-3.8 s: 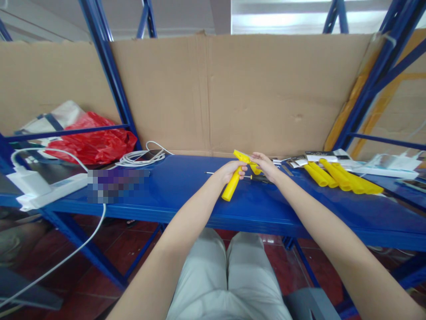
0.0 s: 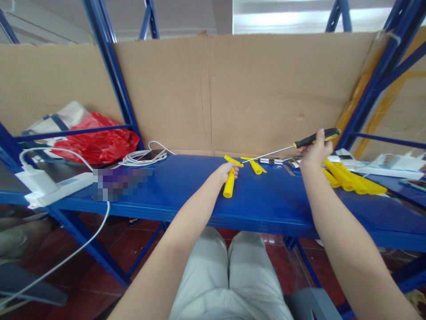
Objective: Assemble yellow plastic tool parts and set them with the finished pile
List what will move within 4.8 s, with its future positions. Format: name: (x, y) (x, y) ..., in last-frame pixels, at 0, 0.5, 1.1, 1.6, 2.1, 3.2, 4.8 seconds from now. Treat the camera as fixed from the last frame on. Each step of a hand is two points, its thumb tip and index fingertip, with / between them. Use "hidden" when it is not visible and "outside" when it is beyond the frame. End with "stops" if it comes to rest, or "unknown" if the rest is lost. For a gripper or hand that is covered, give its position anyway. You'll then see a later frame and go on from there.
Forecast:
black and yellow screwdriver: (297, 145) (297, 145) (296, 144) (289, 143) (289, 147) (283, 146) hidden
left hand: (241, 165)/(240, 164) (242, 163)/(241, 164) (243, 165)/(240, 164) (237, 167)/(237, 164) (235, 167)/(236, 164) (233, 166)/(235, 164) (231, 166)/(234, 164)
right hand: (322, 132)/(320, 138) (322, 132)/(320, 138) (318, 132)/(316, 137) (320, 133)/(309, 136) (314, 132)/(313, 137) (311, 127)/(310, 139) unknown

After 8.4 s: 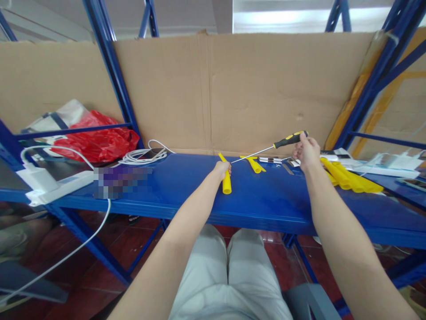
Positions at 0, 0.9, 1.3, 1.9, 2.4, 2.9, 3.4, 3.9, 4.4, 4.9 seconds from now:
black and yellow screwdriver: (276, 145) (278, 145) (280, 146) (278, 145) (280, 147) (283, 148) (287, 154) (273, 153) (257, 165) (249, 173)
right hand: (299, 128)/(303, 139) (302, 127)/(303, 140) (303, 127)/(306, 141) (303, 126)/(303, 139) (304, 125)/(307, 141) (310, 131)/(311, 141) (314, 135)/(314, 142) (293, 132)/(294, 142) (265, 158)/(272, 163) (256, 175)/(264, 174)

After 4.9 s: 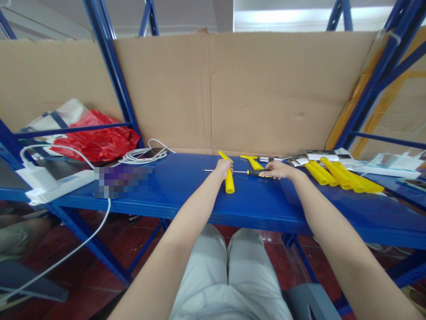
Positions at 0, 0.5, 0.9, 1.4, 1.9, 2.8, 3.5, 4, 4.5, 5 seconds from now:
yellow T-shaped plastic scraper: (229, 174) (229, 172) (231, 173) (233, 173) (237, 174) (240, 173) (241, 172) (240, 173) (239, 170) (243, 164)
thin metal scraper blade: hidden hidden hidden hidden (277, 166) (256, 158) (254, 159) (252, 159) (250, 151) (252, 148)
left hand: (231, 162)/(233, 160) (233, 165)/(234, 155) (235, 167)/(238, 157) (239, 167)/(242, 158) (244, 168)/(247, 160) (248, 168)/(253, 161) (249, 168)/(255, 160) (248, 168)/(255, 160) (247, 164)/(251, 156) (242, 167)/(254, 155)
right hand: (257, 175)/(264, 174) (257, 170)/(262, 173) (283, 166)/(278, 163) (278, 167)/(275, 164) (277, 168)/(274, 169) (255, 157)/(259, 160) (255, 160)/(255, 163) (254, 159)/(257, 158) (254, 158)/(256, 162) (254, 155)/(260, 160)

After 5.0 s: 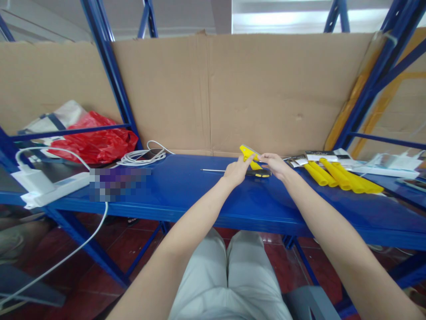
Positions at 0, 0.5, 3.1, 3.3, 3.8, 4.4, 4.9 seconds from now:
yellow T-shaped plastic scraper: (242, 165) (242, 164) (244, 175) stops
left hand: (241, 168)/(252, 156) (241, 166)/(252, 155) (255, 170)/(253, 152) stops
right hand: (253, 156)/(259, 160) (253, 157)/(255, 159) (275, 172)/(272, 173) (276, 173)/(273, 175) (266, 158)/(266, 158) (253, 156)/(257, 156) (250, 156)/(257, 157)

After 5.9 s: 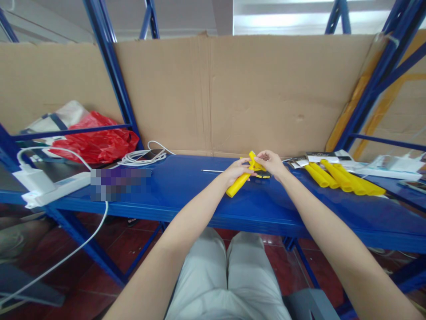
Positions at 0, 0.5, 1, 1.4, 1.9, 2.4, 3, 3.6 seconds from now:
yellow T-shaped plastic scraper: (243, 178) (243, 175) (237, 172) (235, 172) (235, 172) stops
black and yellow screwdriver: (256, 174) (256, 174) (248, 173) (248, 174) (250, 172) (260, 158) (281, 155) (299, 152)
left hand: (254, 173)/(254, 159) (253, 169)/(253, 156) (243, 165)/(239, 154) (240, 165)/(236, 154) (242, 163)/(234, 154) (239, 165)/(234, 155) (238, 166)/(233, 156) (238, 169)/(236, 160)
right hand: (250, 156)/(257, 158) (252, 156)/(257, 158) (257, 174)/(260, 172) (262, 177)/(263, 175) (264, 176)/(266, 171) (272, 157)/(280, 154) (298, 143)/(296, 145) (325, 145)/(324, 146)

